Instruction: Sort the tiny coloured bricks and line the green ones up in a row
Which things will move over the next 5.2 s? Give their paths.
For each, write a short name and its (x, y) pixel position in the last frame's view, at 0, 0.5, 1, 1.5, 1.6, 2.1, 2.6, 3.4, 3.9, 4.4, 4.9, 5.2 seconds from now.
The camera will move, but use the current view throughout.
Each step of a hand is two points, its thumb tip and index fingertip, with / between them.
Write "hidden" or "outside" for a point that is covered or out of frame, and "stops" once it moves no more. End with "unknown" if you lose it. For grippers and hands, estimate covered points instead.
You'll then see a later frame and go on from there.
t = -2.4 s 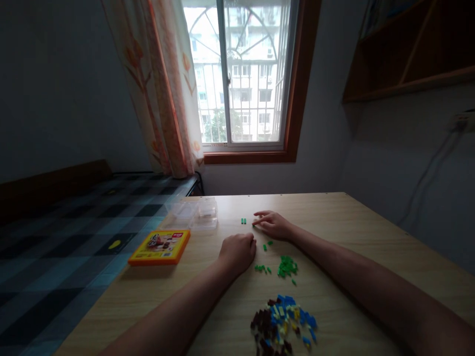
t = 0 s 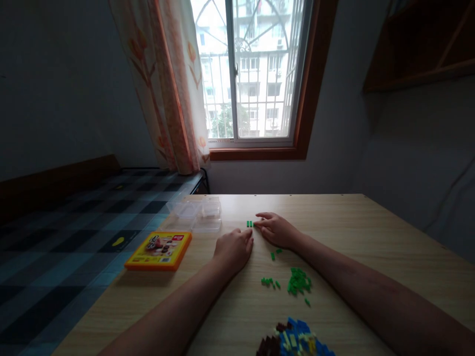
small green brick: (273, 256) (273, 256) (273, 256) (273, 256) (273, 256) (273, 256) (264, 233) (262, 227) (258, 225) stops
right hand: (261, 228)/(252, 227) (262, 229)/(253, 226) (262, 228)/(253, 227) (263, 228)/(253, 226) (262, 229)/(253, 226) (265, 244)/(272, 242) (264, 230)/(268, 230) (264, 224)/(261, 224) (263, 227)/(258, 227) (262, 226)/(256, 226) (262, 225)/(257, 225) (271, 241)/(270, 241)

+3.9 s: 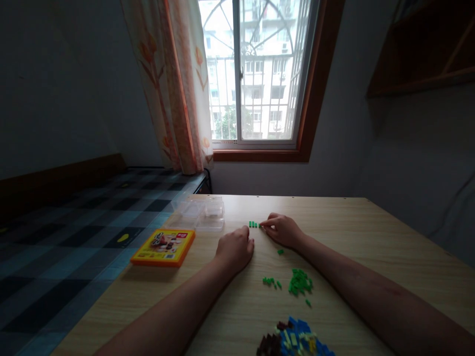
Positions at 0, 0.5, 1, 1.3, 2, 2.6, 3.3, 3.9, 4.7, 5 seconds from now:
small green brick: (281, 251) (281, 251) (281, 251) (281, 251) (268, 230) (264, 227) stops
right hand: (265, 227)/(260, 228) (264, 226)/(259, 226) (264, 225)/(260, 225) (273, 242)/(272, 241) (273, 228)/(266, 230) (270, 228)/(263, 229) stops

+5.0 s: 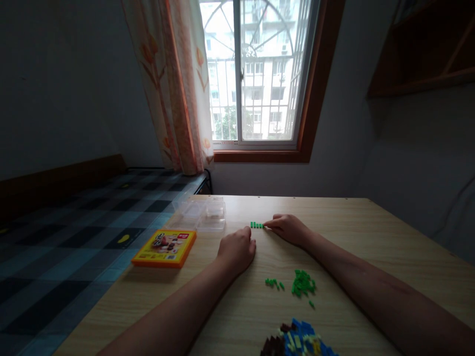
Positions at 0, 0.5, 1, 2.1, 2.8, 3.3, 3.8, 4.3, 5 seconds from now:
left hand: (252, 240)/(249, 240) (252, 240)/(249, 240) (252, 240)/(249, 240) (258, 244)/(250, 249) (274, 275)/(259, 268) (281, 266)/(281, 267) (283, 264)/(291, 262) (282, 264)/(287, 263) (273, 255)/(276, 257)
right hand: (270, 228)/(264, 229) (269, 228)/(264, 229) (270, 227)/(263, 228) (277, 235)/(275, 214) (294, 262)/(283, 226) (289, 257)/(280, 228) (298, 270)/(283, 232) (293, 262)/(282, 234) (298, 272)/(291, 266)

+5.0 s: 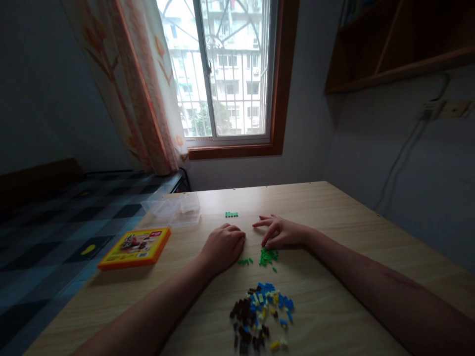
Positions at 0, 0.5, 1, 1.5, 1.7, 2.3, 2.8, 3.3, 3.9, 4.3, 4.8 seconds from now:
small green brick: hidden (264, 249) (259, 241) (259, 238) (257, 238) (251, 237) stops
left hand: (244, 239)/(247, 241) (244, 239)/(247, 241) (246, 241)/(251, 242) (252, 250)/(262, 240) (252, 248)/(260, 241) (249, 242)/(255, 235) (249, 242)/(255, 236) (249, 243)/(254, 236) (246, 240)/(251, 236) stops
right hand: (265, 250)/(261, 246) (264, 251)/(262, 249) (259, 238)/(258, 238) (260, 236)/(255, 229) (260, 235)/(254, 228) (269, 254)/(263, 244) (274, 258)/(270, 253) (275, 264)/(269, 259) (264, 237)/(264, 237) stops

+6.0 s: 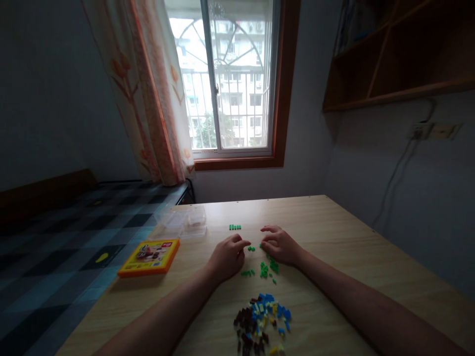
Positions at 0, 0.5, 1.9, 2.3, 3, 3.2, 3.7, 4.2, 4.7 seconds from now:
small green brick: (261, 246) (262, 233) (243, 229) stops
small green brick: (250, 248) (250, 248) (250, 248) (250, 248) (250, 248) (250, 248) (249, 234) stops
left hand: (240, 251)/(252, 245) (239, 248)/(247, 246) (237, 244)/(242, 245) stops
right hand: (264, 245)/(262, 246) (263, 238)/(262, 239) (247, 230)/(243, 230) (248, 230)/(242, 230) (252, 227)/(245, 225) (251, 237)/(249, 237) (250, 235)/(250, 236) (253, 231)/(247, 232) (255, 232)/(249, 234)

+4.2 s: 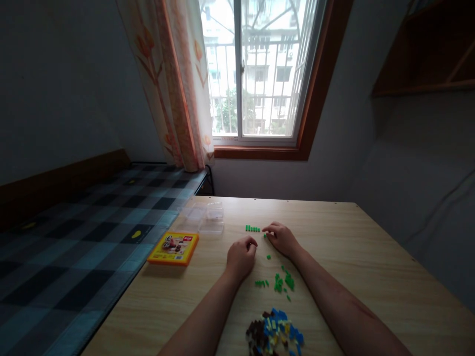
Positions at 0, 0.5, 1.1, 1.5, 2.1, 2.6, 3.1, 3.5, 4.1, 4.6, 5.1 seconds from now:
small green brick: (269, 257) (269, 257) (269, 257) (269, 257) (269, 257) (269, 257) (269, 257) (269, 257) (269, 257) (268, 258) (268, 247)
right hand: (268, 234)/(263, 234) (271, 236)/(264, 237) (271, 232)/(262, 229) (266, 232)/(261, 231) (265, 232)/(260, 232) (266, 232)/(261, 234) (266, 232)/(260, 229) (266, 232)/(260, 230) (266, 232)/(261, 228) (268, 254)/(266, 253) (271, 245)/(267, 245)

